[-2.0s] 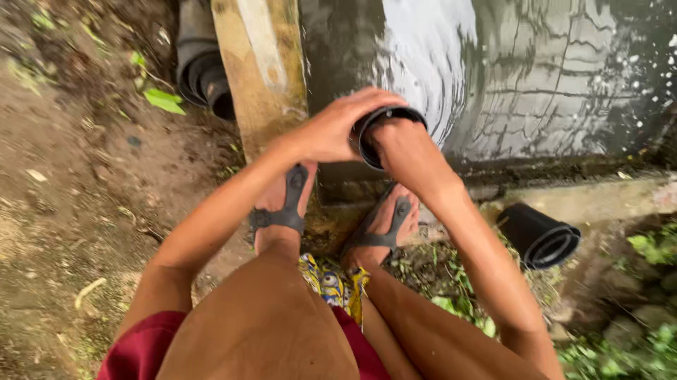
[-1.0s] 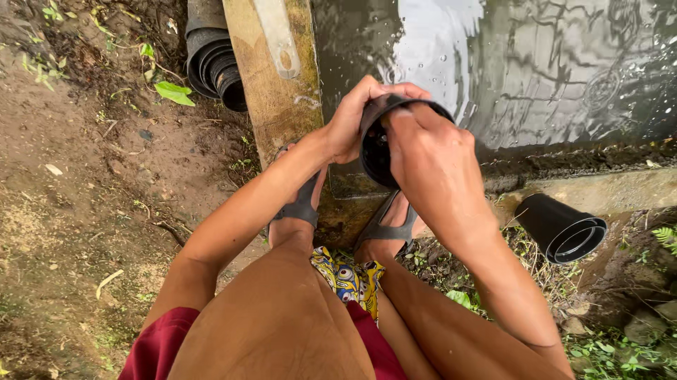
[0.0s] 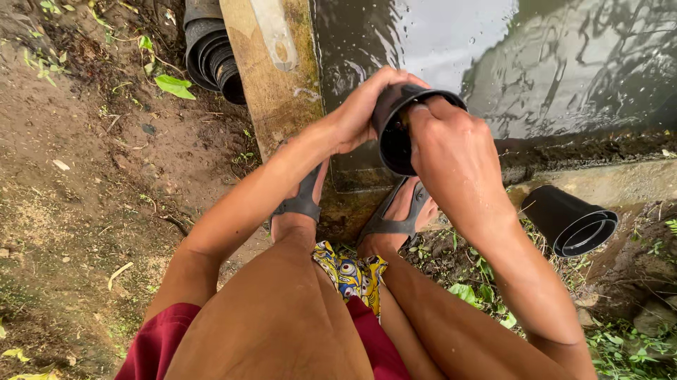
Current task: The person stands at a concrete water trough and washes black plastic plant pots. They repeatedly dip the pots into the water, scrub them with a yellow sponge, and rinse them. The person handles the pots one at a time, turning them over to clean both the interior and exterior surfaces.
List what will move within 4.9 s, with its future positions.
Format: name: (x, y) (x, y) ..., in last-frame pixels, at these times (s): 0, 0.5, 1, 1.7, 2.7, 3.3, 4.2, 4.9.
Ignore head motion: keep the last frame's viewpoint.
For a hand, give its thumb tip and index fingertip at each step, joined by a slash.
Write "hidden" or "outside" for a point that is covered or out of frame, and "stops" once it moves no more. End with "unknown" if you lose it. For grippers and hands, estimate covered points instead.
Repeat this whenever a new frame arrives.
black plastic plant pot: (413, 126) (419, 128) (419, 120) (403, 119) (385, 101) (389, 118) (414, 103) (406, 107)
yellow sponge: (404, 120) hidden hidden hidden (440, 124) (371, 128) hidden hidden
left hand: (404, 69)/(432, 97) (405, 70)/(436, 101) (407, 68)/(416, 110) (385, 70)/(431, 75) (355, 61)/(403, 64) (375, 77)/(409, 79) (379, 74)/(400, 73) (372, 62)/(396, 86)
right hand: (424, 138)/(419, 132) (424, 135)/(420, 130) (425, 139)/(423, 130) (406, 146)/(391, 132) (434, 133)/(449, 106) (391, 144)/(378, 133) (413, 136)/(413, 126) (397, 138)/(397, 128)

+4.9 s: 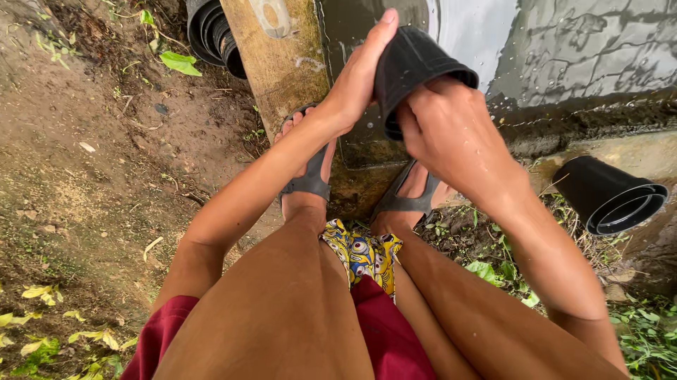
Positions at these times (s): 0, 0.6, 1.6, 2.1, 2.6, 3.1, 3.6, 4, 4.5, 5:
black plastic plant pot: (421, 74) (421, 70) (440, 109) (426, 107) (415, 101) (418, 103) (386, 106) (392, 105) (415, 92) (402, 89)
yellow sponge: hidden (440, 61) (447, 92) (447, 85) (494, 125) (444, 103) (403, 84) (412, 86) (424, 89) (426, 108)
left hand: (379, 23)/(410, 49) (380, 25)/(393, 99) (410, 68)/(397, 133) (392, 62)/(408, 115) (369, 43)/(412, 61) (378, 57)/(402, 82) (346, 63)/(389, 71) (354, 72)/(390, 81) (368, 54)/(407, 57) (360, 51)/(390, 49)
right hand: (408, 111)/(408, 100) (465, 86)/(448, 66) (464, 97)/(464, 95) (470, 104)/(465, 97) (491, 126)/(510, 103) (419, 132)/(420, 124) (413, 98)/(416, 76) (421, 128)/(418, 112) (449, 120)/(439, 109) (443, 112)/(431, 101)

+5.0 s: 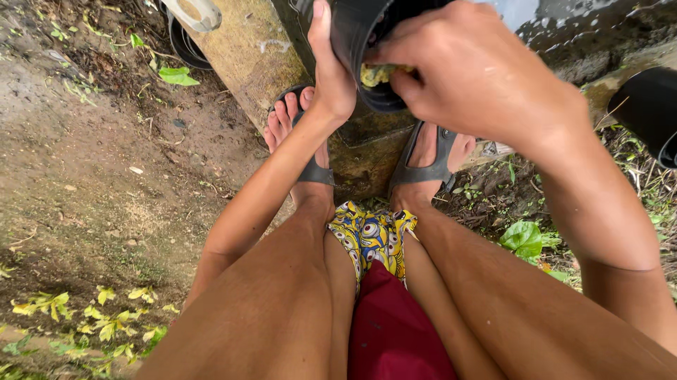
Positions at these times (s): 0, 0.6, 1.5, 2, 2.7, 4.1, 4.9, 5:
black plastic plant pot: (383, 44) (395, 53) (350, 65) (366, 55) (375, 54) (369, 48) (363, 55) (365, 54)
yellow sponge: (381, 74) (407, 37) (494, 25) (465, 22) (423, 31) (368, 73) (398, 28) (389, 67)
left hand: (321, 17)/(358, 1) (345, 25)/(378, 17) (300, 10)/(353, 3) (286, 17)/(354, 3) (411, 95)/(375, 6) (385, 66)/(362, 1) (393, 76)/(364, 8) (392, 73)/(359, 2)
right hand: (402, 73)/(384, 63) (447, 72)/(443, 70) (505, 41)/(520, 11) (465, 41)/(484, 5) (439, 65)/(438, 28) (385, 96)/(369, 77) (413, 67)/(395, 51) (402, 85)/(385, 71)

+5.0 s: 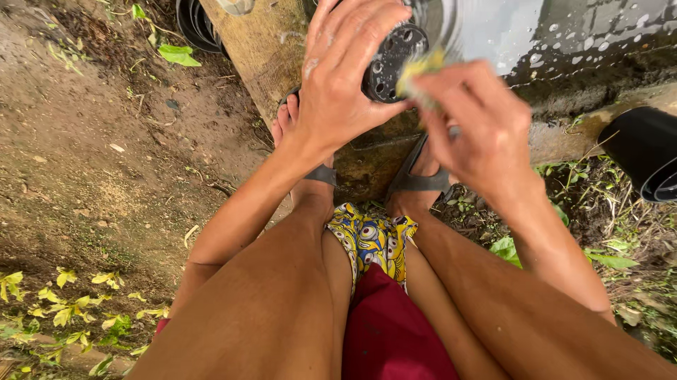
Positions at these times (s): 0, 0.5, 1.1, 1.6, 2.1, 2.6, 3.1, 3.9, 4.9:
black plastic plant pot: (395, 60) (388, 51) (390, 52) (397, 48) (398, 57) (402, 70) (404, 65) (396, 78) (395, 89)
yellow sponge: (420, 76) (404, 84) (412, 70) (415, 87) (453, 50) (437, 44) (416, 65) (448, 70) (450, 61)
left hand: (416, 82)/(399, 8) (409, 71)/(393, 4) (409, 75)/(395, 4) (415, 68)/outside (422, 83)/(408, 12) (423, 91)/(419, 21) (423, 89)/(423, 22) (423, 101)/(416, 30) (353, 46)/(399, 31)
right hand: (428, 95)/(417, 79) (422, 104)/(404, 87) (423, 97)/(414, 81) (425, 99)/(418, 84) (460, 86)/(452, 67) (437, 85)/(429, 66) (424, 107)/(415, 88) (446, 97)/(439, 79) (466, 90)/(461, 71)

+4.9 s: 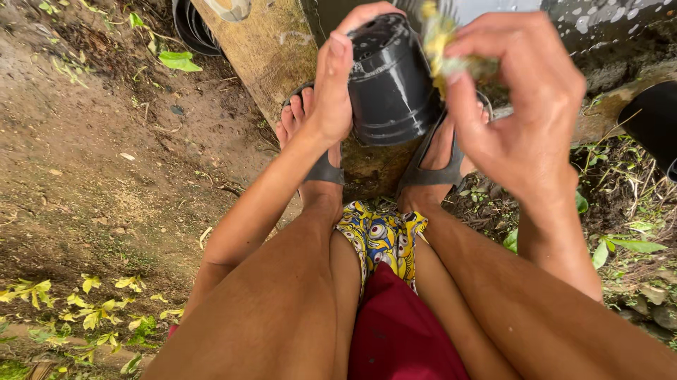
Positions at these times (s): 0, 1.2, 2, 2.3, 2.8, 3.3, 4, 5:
black plastic plant pot: (389, 80) (386, 82) (397, 88) (379, 53) (373, 50) (387, 62) (417, 82) (415, 102)
yellow sponge: (444, 47) (453, 42) (423, 45) (402, 53) (417, 51) (439, 52) (480, 72) (477, 104)
left hand: (342, 39)/(391, 19) (357, 62)/(376, 28) (420, 125)/(383, 41) (405, 99)/(349, 20) (405, 96)/(340, 26) (414, 118)/(364, 50) (428, 155)/(402, 80) (418, 184)/(396, 121)
right hand: (463, 78)/(456, 58) (492, 37)/(471, 8) (441, 73)/(435, 31) (416, 86)/(413, 47) (425, 79)/(429, 56) (443, 62)/(450, 40) (485, 75)/(474, 54) (484, 107)/(507, 87)

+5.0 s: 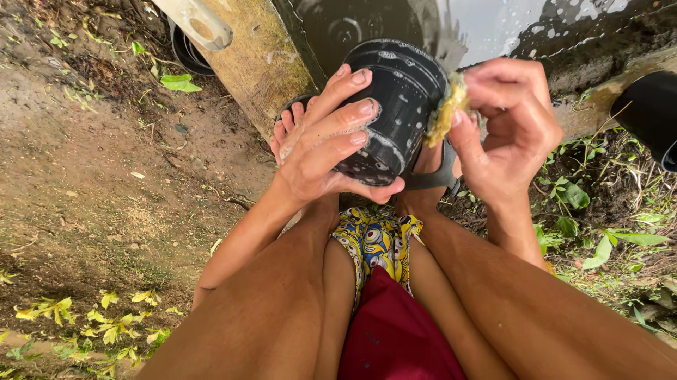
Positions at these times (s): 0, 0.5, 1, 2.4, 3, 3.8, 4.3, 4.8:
black plastic plant pot: (387, 111) (392, 124) (404, 94) (393, 78) (399, 83) (426, 167) (414, 149) (408, 146)
yellow sponge: (449, 109) (440, 116) (448, 116) (437, 86) (457, 120) (447, 121) (457, 148) (430, 124)
left hand: (400, 189)/(366, 132) (395, 189)/(381, 146) (411, 154)/(399, 84) (399, 133)/(381, 83) (398, 136)/(394, 114) (403, 210)/(425, 203) (397, 191)/(408, 174) (385, 181)/(402, 166)
right hand: (455, 112)/(475, 90) (453, 110)/(473, 100) (454, 112)/(489, 107) (453, 87)/(479, 92) (453, 106)/(477, 129) (436, 117)/(420, 117) (434, 148)/(439, 132) (418, 105)/(416, 88)

